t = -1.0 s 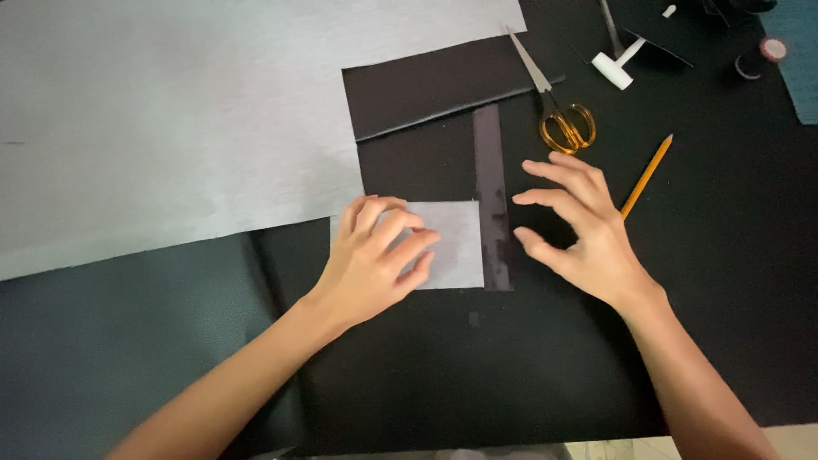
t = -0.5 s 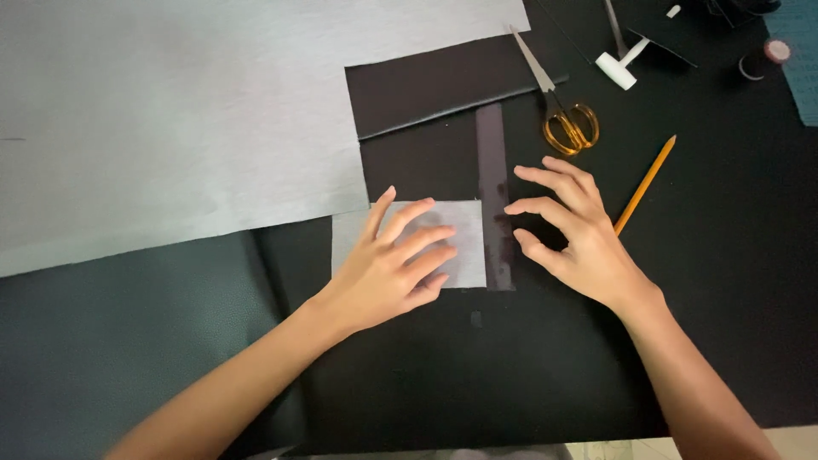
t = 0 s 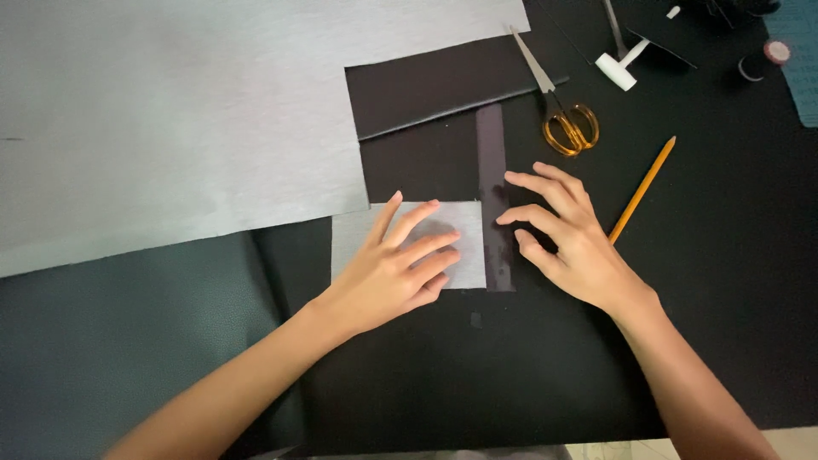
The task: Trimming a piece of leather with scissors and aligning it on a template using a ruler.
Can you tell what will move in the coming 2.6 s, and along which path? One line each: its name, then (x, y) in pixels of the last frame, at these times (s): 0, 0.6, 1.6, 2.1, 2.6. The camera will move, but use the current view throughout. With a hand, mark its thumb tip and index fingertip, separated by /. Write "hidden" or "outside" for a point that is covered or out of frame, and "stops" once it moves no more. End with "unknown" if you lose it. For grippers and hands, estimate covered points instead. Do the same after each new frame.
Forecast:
right hand: (517, 233)/(502, 224) (516, 239)/(497, 227) (517, 238)/(498, 231) (513, 243)/(492, 231) (508, 249)/(487, 233)

